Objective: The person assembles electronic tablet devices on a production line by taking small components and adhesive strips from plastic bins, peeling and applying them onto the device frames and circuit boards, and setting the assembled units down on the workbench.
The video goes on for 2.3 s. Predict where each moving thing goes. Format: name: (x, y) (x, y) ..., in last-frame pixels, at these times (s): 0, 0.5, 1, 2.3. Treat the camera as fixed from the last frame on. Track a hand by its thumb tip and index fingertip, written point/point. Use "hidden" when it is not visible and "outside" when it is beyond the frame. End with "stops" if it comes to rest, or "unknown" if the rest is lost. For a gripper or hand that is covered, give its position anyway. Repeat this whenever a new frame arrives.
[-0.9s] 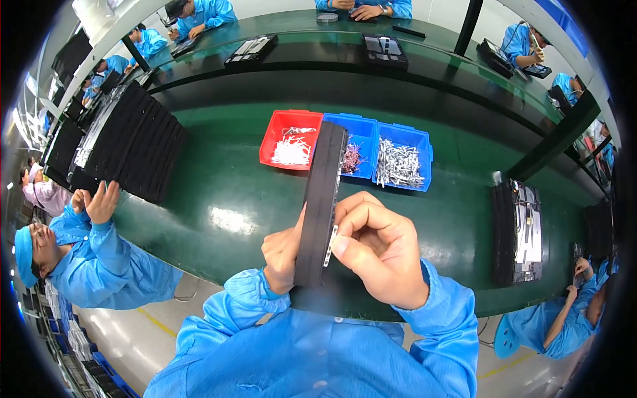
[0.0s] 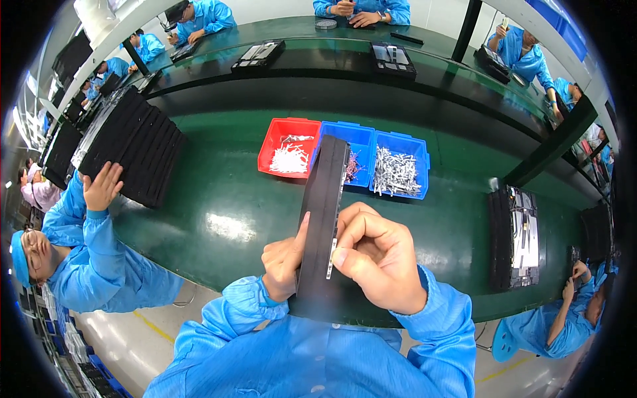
black tablet frame: (322, 217) (323, 217) (328, 217) (295, 207)
left hand: (316, 249)/(310, 216) (317, 247)/(309, 215) (322, 254)/(316, 219) (304, 248)/(297, 229)
right hand: (335, 256)/(340, 258) (337, 248)/(336, 246) (340, 266)/(352, 233) (392, 243)/(407, 193)

